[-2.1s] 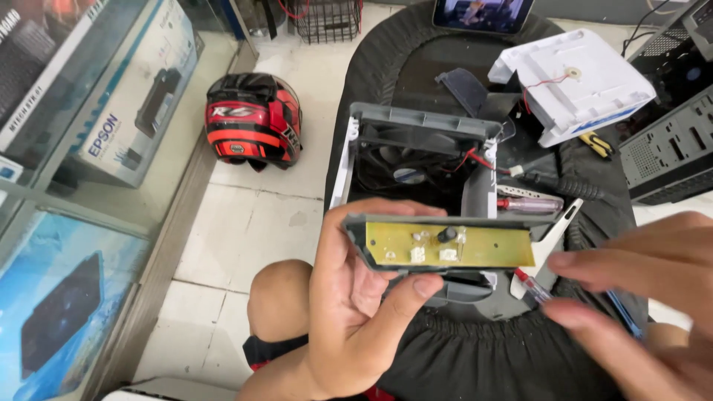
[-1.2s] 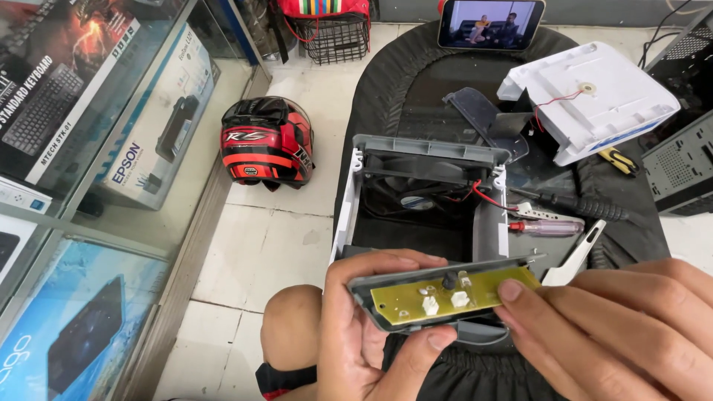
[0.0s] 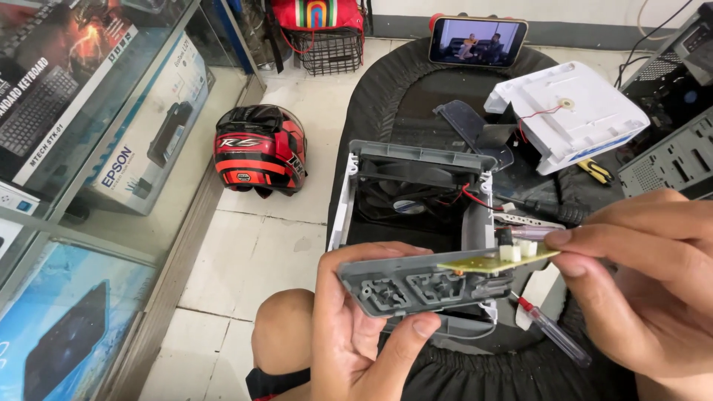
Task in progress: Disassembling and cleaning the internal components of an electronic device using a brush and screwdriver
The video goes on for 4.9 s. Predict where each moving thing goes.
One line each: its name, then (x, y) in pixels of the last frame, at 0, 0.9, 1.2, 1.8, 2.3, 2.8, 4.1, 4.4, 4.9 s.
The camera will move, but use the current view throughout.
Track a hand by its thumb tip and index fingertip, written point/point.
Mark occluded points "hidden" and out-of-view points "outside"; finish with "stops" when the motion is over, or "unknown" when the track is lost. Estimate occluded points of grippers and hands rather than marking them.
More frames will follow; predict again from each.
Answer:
green and yellow circuit board: (499, 260) (508, 239) (504, 239) (509, 241) (499, 224) (498, 226) (494, 227) (516, 222) (527, 287)
gray plastic button panel: (423, 284) (431, 284) (431, 285) (434, 285) (432, 282) (434, 283) (433, 282) (437, 289) (426, 295)
right hand: (564, 250)/(570, 232) (567, 250)/(563, 240) (562, 249)/(562, 241) (579, 258)/(578, 248) (563, 238)/(568, 237) (567, 239)/(571, 241) (564, 240)/(568, 239) (584, 235)/(588, 224) (591, 275)/(598, 284)

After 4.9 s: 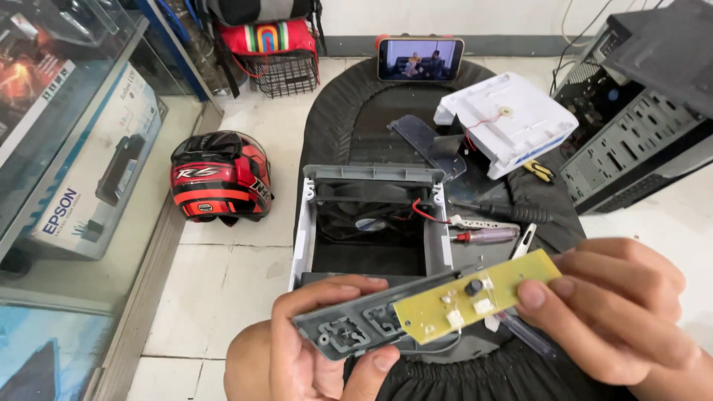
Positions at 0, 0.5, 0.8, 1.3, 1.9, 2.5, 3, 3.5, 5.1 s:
green and yellow circuit board: (477, 295) (435, 259) (442, 266) (442, 281) (446, 280) (477, 261) (509, 224) (491, 214) (453, 253)
gray plastic button panel: (379, 319) (378, 310) (380, 313) (379, 317) (380, 318) (389, 318) outside outside (444, 375)
left hand: (397, 343)/(352, 295) (391, 348)/(347, 294) (388, 347)/(348, 295) (396, 352)/(352, 298) (401, 338)/(353, 291) (415, 347)/(360, 315) outside outside/(452, 388) outside
right hand: (532, 277)/(538, 285) (480, 255)/(481, 265) (484, 257)/(482, 264) (483, 271)/(484, 283) (493, 268)/(489, 280) (534, 256)/(534, 265) (560, 229)/(559, 226) (535, 217)/(538, 212) (494, 254)/(491, 247)

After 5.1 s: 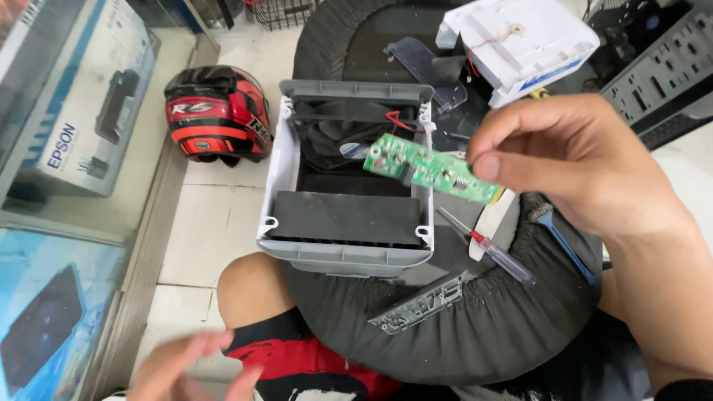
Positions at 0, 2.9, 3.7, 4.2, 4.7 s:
green and yellow circuit board: (432, 170) (377, 165) (369, 173) (358, 170) (361, 162)
blue cleaning brush: (561, 241) (563, 218) (530, 160) (536, 177) (538, 182)
left hand: (256, 365)/(206, 327) (361, 168)/(352, 150) (360, 182)/(346, 166) (356, 178)/(335, 159) (351, 173)/(323, 162)
right hand: (476, 170)/(473, 163) (562, 238)/(573, 217) (546, 187)/(539, 173) unknown

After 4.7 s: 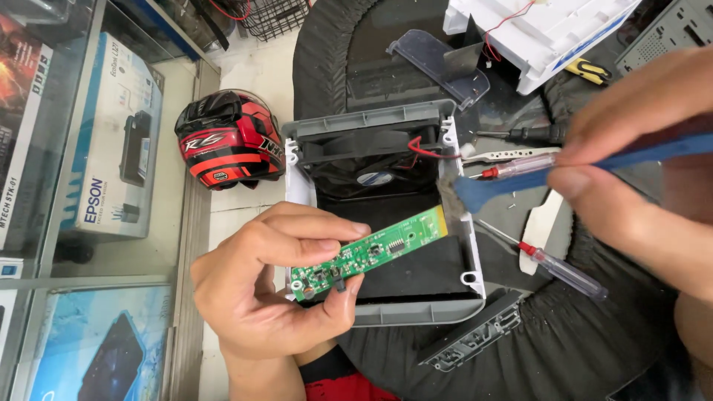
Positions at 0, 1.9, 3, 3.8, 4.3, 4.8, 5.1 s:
green and yellow circuit board: (370, 252) (561, 320) (535, 285) (541, 283) (533, 295) (552, 312) (550, 308)
blue cleaning brush: (579, 167) hidden outside outside (709, 267) (685, 273) (676, 275)
left hand: (360, 270)/(325, 260) (548, 331)/(527, 324) (513, 306)/(497, 295) (517, 302)/(500, 296) (523, 303)/(503, 298) (533, 330)/(509, 315) (530, 328)/(514, 310)

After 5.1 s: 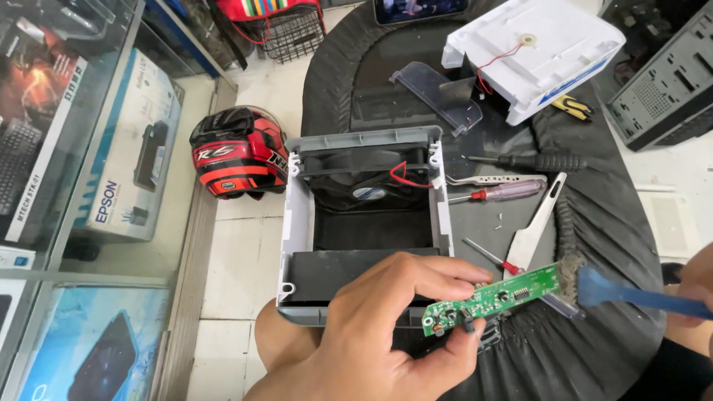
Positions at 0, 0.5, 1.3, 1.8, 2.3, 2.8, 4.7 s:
green and yellow circuit board: (492, 299) (490, 289) (490, 294) (489, 295) (480, 294) (477, 294) (432, 263)
blue cleaning brush: (652, 299) (656, 265) (614, 321) (569, 345) (666, 179) (638, 253) (460, 182)
left hand: (477, 317)/(461, 298) (474, 308)/(456, 291) (470, 311)/(456, 291) (475, 316)/(459, 289) (467, 310)/(450, 297) (469, 305)/(452, 291) (414, 265)/(431, 285)
right hand: (677, 284)/(671, 288) outside/(687, 276) (648, 343)/(605, 313) (612, 372)/(565, 344) outside (697, 230)/(684, 229) unknown

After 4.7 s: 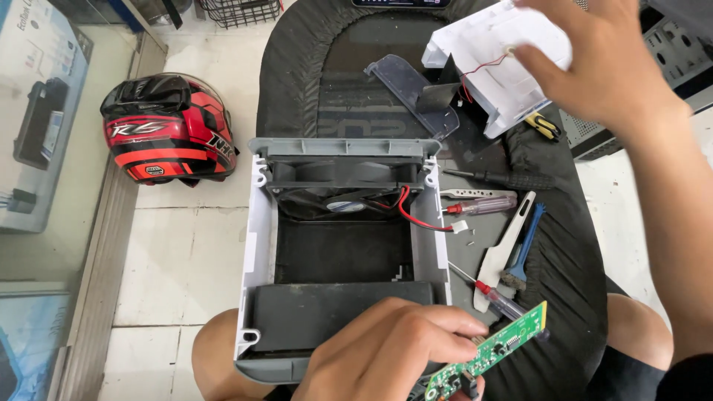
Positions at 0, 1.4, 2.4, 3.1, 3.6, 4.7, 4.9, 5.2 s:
green and yellow circuit board: (488, 354) (511, 361) (517, 364) (528, 383) (514, 381) (517, 388) (520, 385) (523, 391)
blue cleaning brush: (525, 247) outside outside outside outside outside outside outside
left hand: (496, 386)/(466, 364) (496, 383)/(483, 357) (502, 380)/(483, 368) (510, 397)/(492, 378) outside/(492, 374) outside/(501, 372) stops

